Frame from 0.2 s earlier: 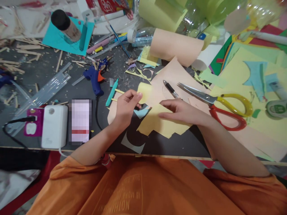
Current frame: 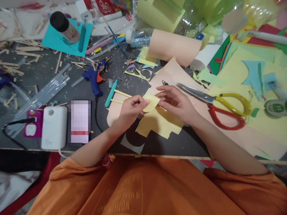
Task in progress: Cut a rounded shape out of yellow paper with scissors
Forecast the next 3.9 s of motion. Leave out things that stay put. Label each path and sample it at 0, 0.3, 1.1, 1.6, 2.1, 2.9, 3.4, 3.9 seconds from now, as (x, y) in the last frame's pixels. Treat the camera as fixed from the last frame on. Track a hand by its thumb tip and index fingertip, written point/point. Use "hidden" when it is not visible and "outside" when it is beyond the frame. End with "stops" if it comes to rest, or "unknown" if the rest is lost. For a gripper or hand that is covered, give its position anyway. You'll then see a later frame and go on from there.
small rounded yellow paper cutout: (151, 102) (156, 105) (148, 100) (144, 95) (144, 95) (151, 102) (155, 109) (155, 106)
notched yellow paper sheet: (161, 122) (161, 122) (161, 122) (161, 134) (160, 132) (160, 121) stops
left hand: (153, 100)/(143, 108) (159, 110)/(145, 114) (147, 97)/(144, 94) (141, 91)/(136, 89) (142, 92)/(135, 91) (146, 101)/(142, 97) (150, 108)/(148, 103) (150, 109)/(152, 100)
right hand: (156, 104)/(154, 94) (158, 102)/(157, 101) (157, 116)/(155, 102) (153, 122)/(158, 117) (153, 124)/(154, 116) (158, 104)/(158, 103) (158, 103)/(162, 102) (160, 101)/(158, 96)

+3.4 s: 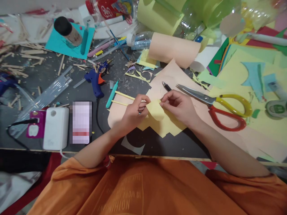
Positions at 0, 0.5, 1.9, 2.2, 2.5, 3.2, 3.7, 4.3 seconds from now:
small rounded yellow paper cutout: (155, 110) (155, 107) (158, 107) (158, 109) (154, 104) stops
notched yellow paper sheet: (162, 122) (162, 121) (160, 122) (158, 124) (155, 118) (161, 117) stops
left hand: (151, 109)/(149, 104) (150, 110)/(152, 101) (149, 101)/(157, 103) (151, 104)/(152, 108) (146, 101)/(145, 107) (147, 103)/(150, 97) (148, 104)/(150, 97) (148, 106)/(152, 97)
right hand: (158, 104)/(162, 103) (160, 102)/(158, 97) (160, 103)/(161, 96) (159, 104)/(160, 97) (160, 103)/(162, 101) (162, 99)/(161, 103) (163, 98)/(161, 102) (164, 96)/(161, 101)

